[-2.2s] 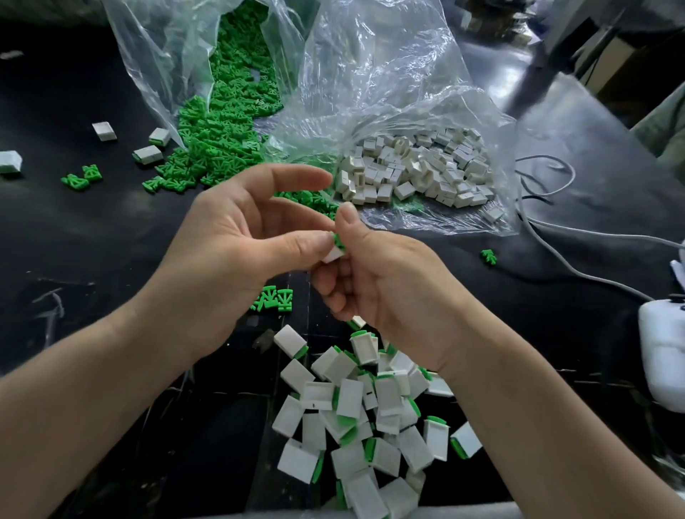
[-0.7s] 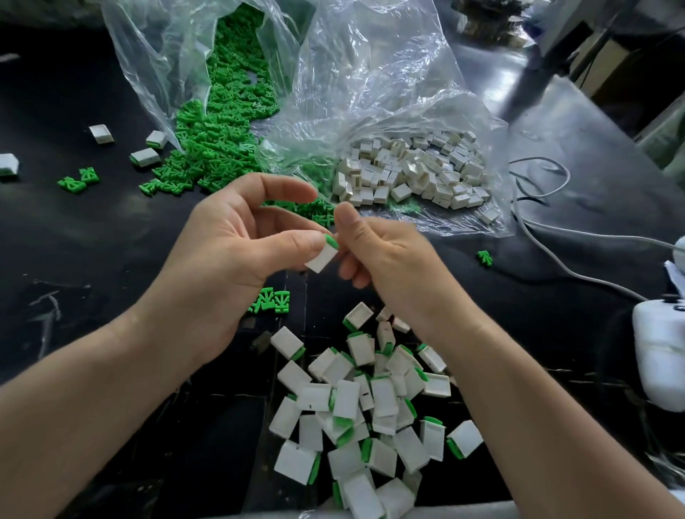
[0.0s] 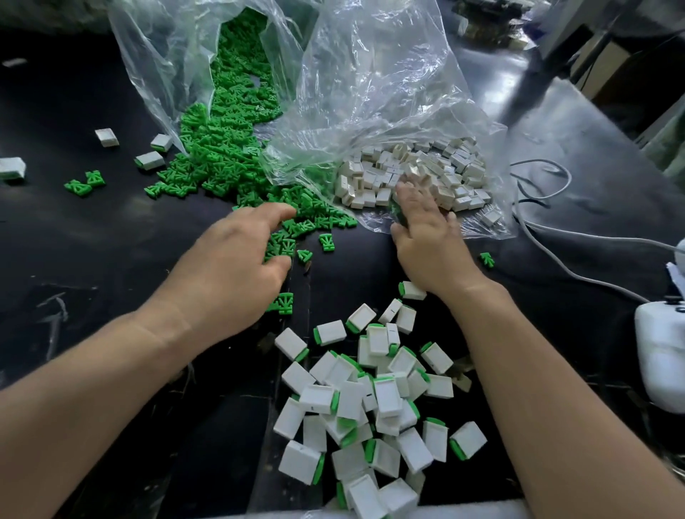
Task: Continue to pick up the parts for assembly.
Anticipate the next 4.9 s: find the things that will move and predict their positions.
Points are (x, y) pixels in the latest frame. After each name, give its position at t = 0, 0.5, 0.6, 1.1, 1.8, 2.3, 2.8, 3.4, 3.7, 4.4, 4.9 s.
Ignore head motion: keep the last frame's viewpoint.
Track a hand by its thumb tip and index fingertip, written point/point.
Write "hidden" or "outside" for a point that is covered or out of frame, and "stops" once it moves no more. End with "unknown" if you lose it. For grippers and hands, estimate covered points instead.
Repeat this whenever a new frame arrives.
white plastic housing: hidden hidden (374, 224) (351, 231) (313, 244) (307, 245) (312, 241) (316, 244) (313, 241) (315, 261) (326, 235)
green plastic clip: (287, 247) (291, 269) (292, 269) (319, 253) (334, 235) (353, 227) (340, 231) (333, 240) (326, 241) (335, 238) (343, 235)
left hand: (289, 247)/(299, 197) (289, 262)/(306, 244) (290, 258)/(310, 244) (321, 253)/(324, 218) (329, 251)/(321, 236) (322, 256)/(309, 234) (317, 256)/(326, 236) (325, 258)/(324, 243) (330, 256)/(326, 233) (346, 280)/(339, 218) (345, 263)/(337, 196)
right hand: (393, 221)/(395, 176) (376, 209)/(370, 207) (369, 212)/(362, 206) (312, 273)/(313, 244) (321, 244)/(341, 234) (333, 239)/(340, 226) (336, 241)/(345, 218) (327, 259)/(329, 221) (328, 242)/(325, 233) (325, 264)/(321, 264) (351, 200)/(272, 267)

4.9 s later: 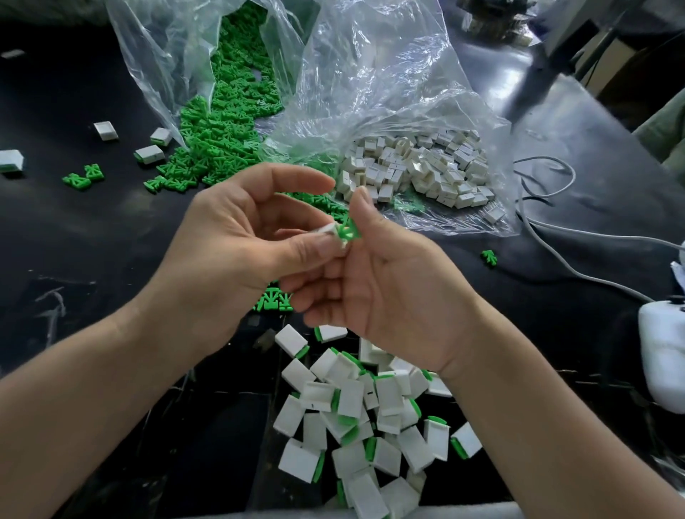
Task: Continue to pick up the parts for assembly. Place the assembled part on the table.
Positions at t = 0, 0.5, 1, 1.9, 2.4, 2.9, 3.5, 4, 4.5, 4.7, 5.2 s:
white plastic housing: (329, 230) (326, 228) (323, 253) (322, 260) hidden hidden (368, 357) stops
green plastic clip: (346, 230) (339, 230) (323, 239) hidden hidden hidden (385, 356) stops
green plastic clip: hidden hidden hidden hidden hidden hidden hidden hidden (330, 257) (328, 261) (348, 220)
left hand: (348, 259)/(340, 190) (344, 239)/(341, 183) (315, 247)/(341, 203) (321, 251)/(345, 204) (321, 252)/(344, 203) (398, 324)/(405, 287) (310, 227)/(318, 210) (301, 222)/(292, 193) (314, 247)/(312, 212) (305, 242)/(316, 220) (320, 239)/(314, 212)
right hand: (354, 195)/(274, 262) (338, 197)/(299, 260) (322, 212)/(301, 270) (313, 221)/(302, 273) (310, 217)/(295, 258) (383, 199)/(388, 178) (379, 214)/(384, 190) (329, 225)/(314, 204) (336, 249)/(319, 239) (330, 255)/(325, 251) (342, 223)/(346, 218)

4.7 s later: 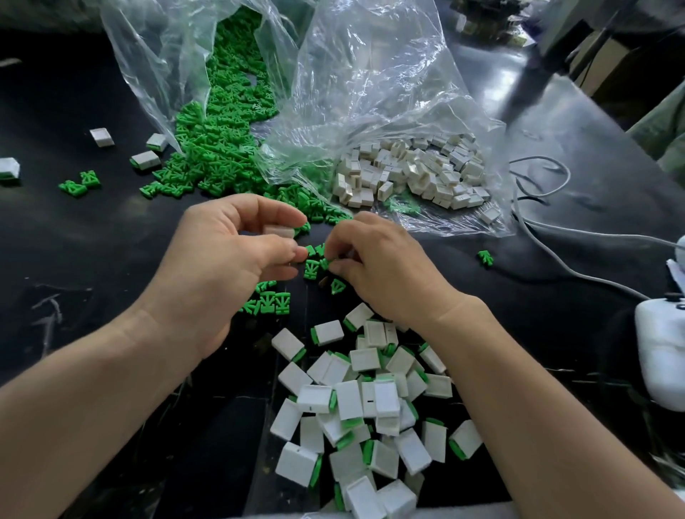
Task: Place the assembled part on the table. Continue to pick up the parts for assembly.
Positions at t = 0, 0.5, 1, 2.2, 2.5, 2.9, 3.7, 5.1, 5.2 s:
white plastic housing: (279, 232) (303, 241) (310, 244) (317, 263) (320, 250) (326, 237) (325, 242) hidden hidden
green plastic clip: (324, 263) (343, 223) (324, 231) (324, 266) (327, 246) (337, 237) (333, 241) (318, 247) (318, 247)
left hand: (301, 246)/(311, 223) (315, 242)/(309, 215) (325, 260)/(319, 224) (331, 275)/(338, 224) (336, 268)/(340, 210) (334, 250)/(332, 189) (351, 268)/(337, 189) (337, 266)/(341, 167) (340, 269)/(339, 165)
right hand: (327, 257)/(321, 254) (338, 226)/(340, 220) (322, 231)/(323, 219) (322, 265)/(334, 278) (322, 253)/(338, 274) (344, 201)/(301, 274) (325, 202)/(283, 269) (310, 216)/(259, 252) (315, 216)/(256, 245)

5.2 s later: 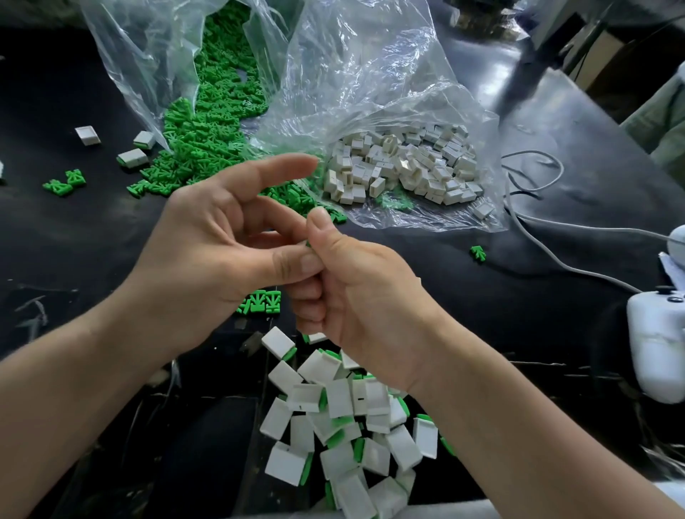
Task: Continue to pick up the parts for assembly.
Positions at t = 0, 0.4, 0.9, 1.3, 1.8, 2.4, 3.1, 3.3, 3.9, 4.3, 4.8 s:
white plastic housing: hidden (307, 253) (309, 255) (303, 261) (315, 280) (331, 306) (379, 346) stops
green plastic clip: (307, 244) (315, 237) hidden hidden hidden (344, 292) (367, 356) stops
white plastic housing: hidden hidden hidden hidden hidden hidden (358, 212) (357, 215) (280, 238) (272, 236) (265, 227)
green plastic clip: (313, 245) (313, 245) (313, 245) (313, 245) (313, 245) (313, 245) (313, 245) (313, 245) (316, 249) (318, 251) (319, 221)
left hand: (326, 266)/(325, 160) (324, 257)/(322, 171) (306, 246)/(315, 185) (300, 256)/(309, 190) (302, 261)/(312, 188) (343, 303)/(363, 237) (307, 234)/(312, 227) (305, 232)/(311, 225) (319, 260)/(320, 216) (301, 250)/(294, 224) (295, 231)/(308, 209)
right hand: (302, 213)/(245, 243) (304, 215)/(258, 249) (301, 215)/(287, 269) (296, 228)/(252, 234) (291, 224)/(259, 241) (346, 193)/(350, 238) (386, 210)/(386, 168) (380, 219)/(359, 190) (289, 236)/(311, 231) (313, 252)/(304, 237) (316, 230)/(322, 218)

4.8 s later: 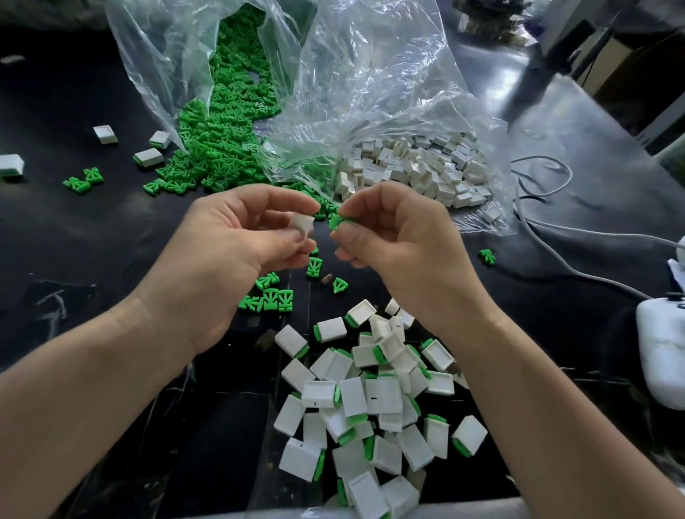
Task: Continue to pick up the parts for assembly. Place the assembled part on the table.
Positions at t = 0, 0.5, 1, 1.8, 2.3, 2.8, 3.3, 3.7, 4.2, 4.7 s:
white plastic housing: (301, 225) (308, 229) (319, 245) (325, 221) (328, 227) (318, 252) (318, 258) (324, 267) (330, 277) (344, 363)
green plastic clip: (336, 222) (329, 232) (332, 242) (332, 218) (338, 224) (321, 239) (330, 248) (336, 255) (345, 264) (351, 378)
left hand: (310, 231)/(324, 209) (311, 240)/(302, 219) (327, 252)/(328, 234) (341, 255)/(312, 189) (345, 253)/(336, 187) (315, 244)/(335, 207) (319, 252)/(338, 209) (316, 255)/(345, 210) (342, 261)/(350, 238) (328, 228)/(331, 219)
right hand: (330, 230)/(338, 218) (324, 234)/(329, 227) (325, 250)/(328, 240) (339, 213)/(331, 251) (337, 193)/(305, 261) (318, 212)/(299, 266) (311, 222)/(302, 272) (310, 217)/(300, 253) (355, 191)/(357, 236) (377, 198)/(379, 165)

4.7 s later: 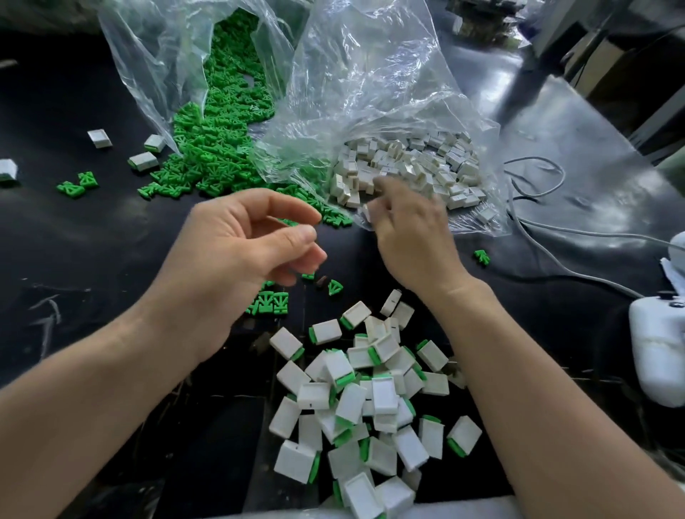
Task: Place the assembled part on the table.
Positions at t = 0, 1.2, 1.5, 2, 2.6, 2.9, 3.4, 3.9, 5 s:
white plastic housing: hidden (292, 225) (301, 229) (302, 235) (308, 237) (310, 235) (314, 261) (324, 237) (325, 252)
green plastic clip: hidden (305, 253) (314, 260) (343, 220) (321, 233) (323, 233) (326, 264) (342, 235) (327, 241)
left hand: (321, 231)/(324, 222) (297, 223)/(293, 210) (305, 237)/(297, 217) (317, 245)/(324, 222) (324, 253)/(319, 209) (324, 244)/(317, 209) (332, 273)/(332, 217) (341, 260)/(328, 197) (328, 244)/(329, 194)
right hand: (371, 200)/(373, 168) (322, 232)/(299, 210) (318, 260)/(298, 249) (341, 213)/(344, 206) (319, 234)/(315, 225) (321, 234)/(310, 219) (321, 263)/(332, 277) (366, 192)/(306, 232) (318, 211)/(302, 272)

